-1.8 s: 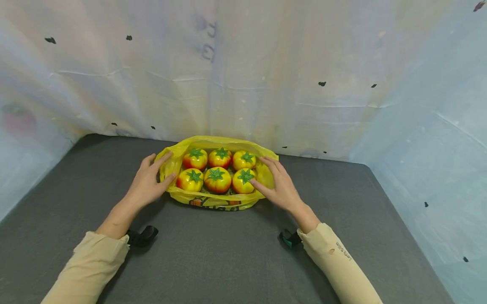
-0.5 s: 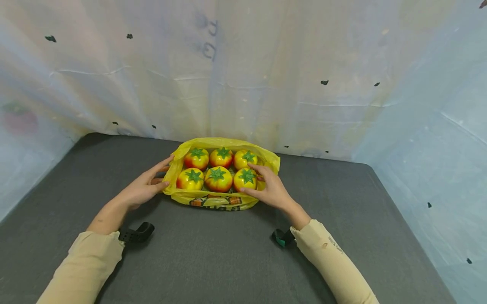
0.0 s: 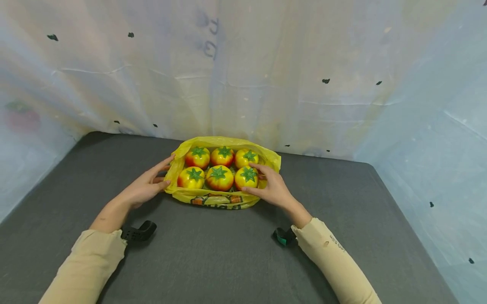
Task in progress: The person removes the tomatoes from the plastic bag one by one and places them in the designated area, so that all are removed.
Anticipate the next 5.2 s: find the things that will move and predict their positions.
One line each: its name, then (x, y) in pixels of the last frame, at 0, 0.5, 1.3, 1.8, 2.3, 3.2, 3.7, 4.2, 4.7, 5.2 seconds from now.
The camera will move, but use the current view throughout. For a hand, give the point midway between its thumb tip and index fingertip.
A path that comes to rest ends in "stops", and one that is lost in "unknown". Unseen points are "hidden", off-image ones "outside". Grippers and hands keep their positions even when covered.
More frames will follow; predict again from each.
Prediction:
yellow-red tomato: (247, 179) (250, 172) (264, 164) (275, 160) (286, 157) (294, 161) stops
right hand: (242, 177) (246, 171) (261, 163) (272, 158) (283, 155) (292, 157) (291, 160) (293, 157) (292, 148) (268, 148)

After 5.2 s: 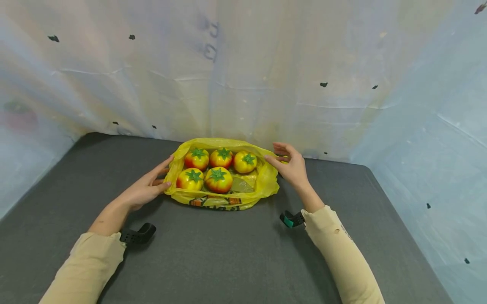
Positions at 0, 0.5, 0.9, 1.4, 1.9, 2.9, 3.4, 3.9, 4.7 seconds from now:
yellow-red tomato: (245, 162) (245, 162) (245, 162) (245, 162) (245, 163) (251, 165) (262, 164) (274, 160) (294, 155)
right hand: (267, 150) (251, 156) (247, 158) (245, 159) (243, 161) (250, 163) (261, 163) (274, 159) (294, 153)

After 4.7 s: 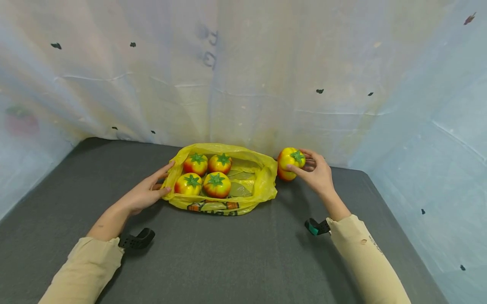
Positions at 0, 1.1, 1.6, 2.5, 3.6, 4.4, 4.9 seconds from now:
yellow-red tomato: (291, 160) (312, 164) (313, 168) (313, 172) stops
right hand: (292, 158) (314, 161) (314, 167) (316, 171) (306, 159) (284, 161) (268, 164)

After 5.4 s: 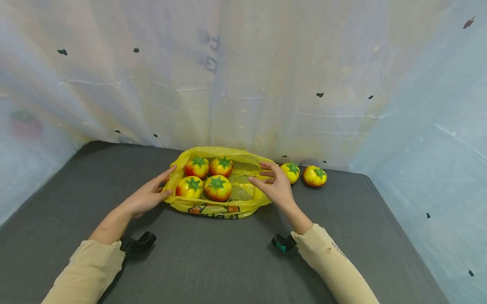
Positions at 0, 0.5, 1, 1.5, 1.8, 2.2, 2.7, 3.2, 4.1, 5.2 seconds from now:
yellow-red tomato: (218, 188) (218, 188) (218, 188) (218, 188) (217, 188) (220, 187) (232, 179) (249, 174) (270, 174) (298, 175)
right hand: (251, 171) (238, 174) (225, 183) (217, 185) (216, 186) (218, 185) (232, 178) (249, 174) (271, 173) (299, 174)

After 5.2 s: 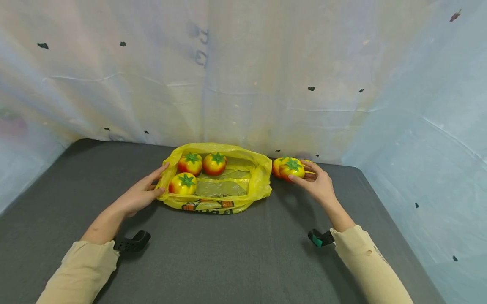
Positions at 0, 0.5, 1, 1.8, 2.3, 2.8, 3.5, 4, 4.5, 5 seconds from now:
yellow-red tomato: (291, 170) (305, 168) (315, 166) (327, 165) (332, 168) (332, 171) stops
right hand: (293, 168) (307, 166) (317, 165) (332, 163) (336, 166) (334, 170) (337, 172) (339, 172) (336, 166) (323, 161)

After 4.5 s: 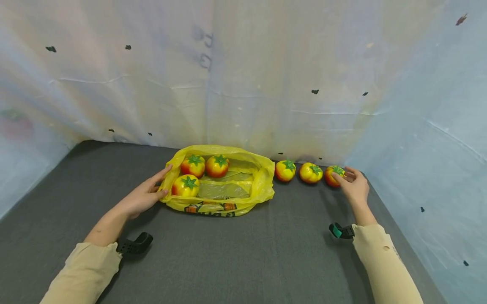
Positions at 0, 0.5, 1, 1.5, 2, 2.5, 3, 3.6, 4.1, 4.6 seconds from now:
right hand: (339, 169) (326, 164) (307, 164) (290, 164) (276, 168) (264, 169) (257, 169) (241, 168) (229, 166) (221, 163)

